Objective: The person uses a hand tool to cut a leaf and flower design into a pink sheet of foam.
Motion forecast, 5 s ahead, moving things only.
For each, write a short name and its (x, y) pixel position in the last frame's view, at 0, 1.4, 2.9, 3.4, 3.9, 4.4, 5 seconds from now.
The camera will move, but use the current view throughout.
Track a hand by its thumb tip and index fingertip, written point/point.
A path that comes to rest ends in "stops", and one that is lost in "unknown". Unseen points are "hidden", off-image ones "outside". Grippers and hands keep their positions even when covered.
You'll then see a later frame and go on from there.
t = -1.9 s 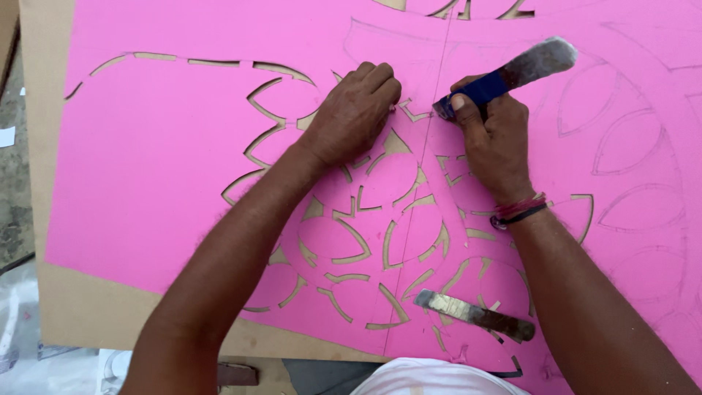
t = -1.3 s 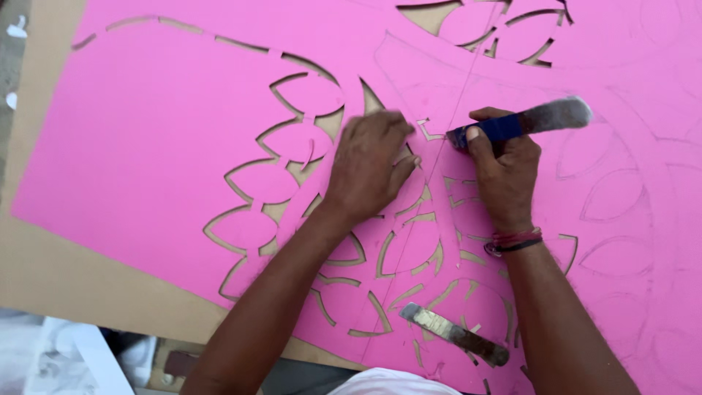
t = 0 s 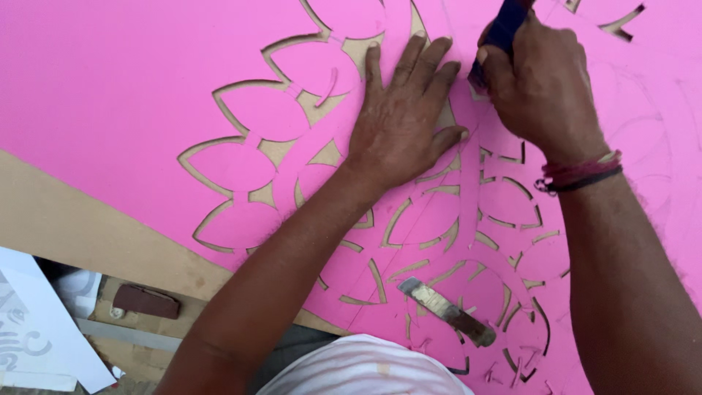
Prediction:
cutting blade with blue taped grip: (507, 22) (550, 26) (541, 66) (532, 59) (553, 55) (569, 60) (544, 64)
right hand: (483, 51)/(499, 52) (499, 54)/(499, 52) (497, 87)/(490, 80) (496, 95)/(484, 88) (519, 94)/(507, 84) (508, 89)/(499, 83) (491, 95)/(483, 87)

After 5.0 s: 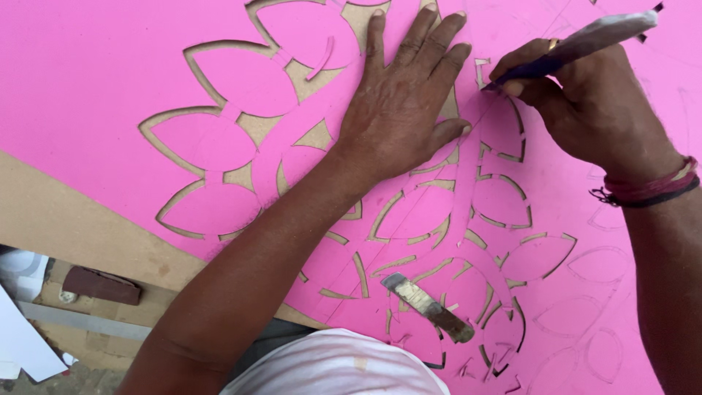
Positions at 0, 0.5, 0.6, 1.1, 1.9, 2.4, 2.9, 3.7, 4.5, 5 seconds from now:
cutting blade with blue taped grip: (565, 53) (550, 60) (551, 63) (573, 70) (618, 70) (614, 55) (582, 84) (609, 140) (601, 144) (600, 150)
left hand: (466, 132)/(462, 48) (465, 135)/(466, 51) (465, 136)/(466, 52) (464, 136)/(461, 52) (462, 137)/(456, 52) (460, 137)/(455, 51) (457, 132)/(449, 47) (493, 90)/(490, 92) (463, 78)/(486, 80) (468, 86)/(480, 87)
right hand: (502, 84)/(496, 73) (506, 93)/(492, 86) (513, 93)/(497, 83) (525, 99)/(513, 84) (548, 81)/(543, 82) (541, 76)/(536, 80) (526, 91)/(520, 85) (559, 127)/(549, 126) (552, 128)/(544, 127) (551, 134)/(542, 132)

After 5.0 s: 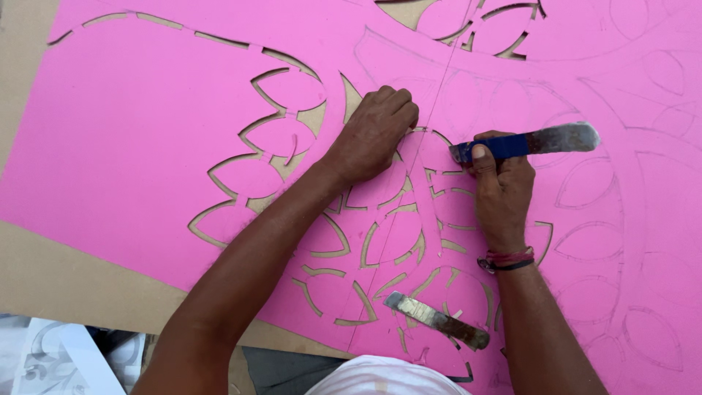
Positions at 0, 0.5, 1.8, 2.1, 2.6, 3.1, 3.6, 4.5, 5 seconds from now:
left hand: (402, 127)/(410, 126) (398, 129)/(406, 125) (406, 125)/(402, 121) (408, 124)/(402, 122) (405, 124)/(399, 122) (407, 120)/(406, 116) (400, 126)/(406, 127) (409, 110)/(406, 107) (407, 90)/(407, 92)

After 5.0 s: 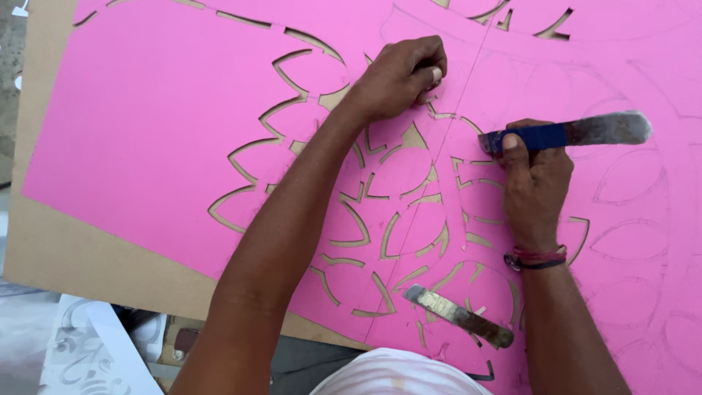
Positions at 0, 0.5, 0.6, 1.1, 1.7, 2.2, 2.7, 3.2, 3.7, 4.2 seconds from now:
cutting blade with blue taped grip: (564, 134) (561, 138) (564, 134) (564, 134) (563, 134) (564, 134) (568, 135) (497, 31) (474, 44) (459, 50)
left hand: (437, 73)/(437, 76) (419, 90)/(421, 83) (421, 101)/(421, 94) (425, 92)/(425, 93) (425, 93)/(425, 96) (435, 100)/(428, 102) (422, 230)/(433, 223) (429, 129)/(409, 64) stops
right hand: (510, 134)/(510, 133) (508, 135)/(509, 132) (509, 134)/(511, 133) (513, 133)/(513, 132) (510, 134)/(511, 133) (509, 133)/(510, 132) (513, 140)/(514, 127) (451, 72)/(440, 68) (437, 86)/(426, 78) (433, 91)/(420, 80)

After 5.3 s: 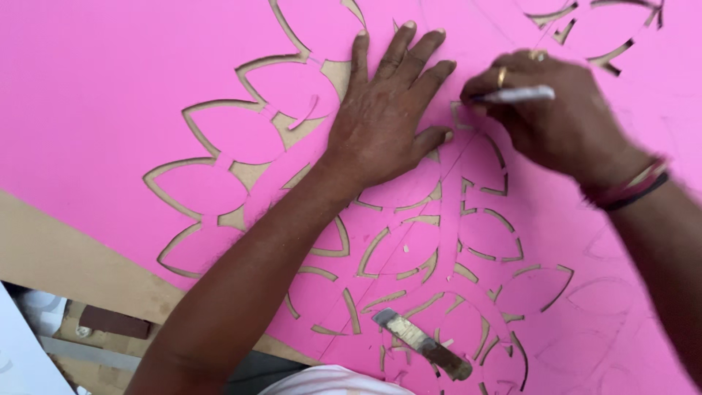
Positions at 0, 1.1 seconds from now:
cutting blade with blue taped grip: (510, 95) (546, 99)
left hand: (447, 139)/(447, 64) (443, 156)/(449, 99)
right hand: (474, 108)/(467, 97) (489, 114)/(487, 105)

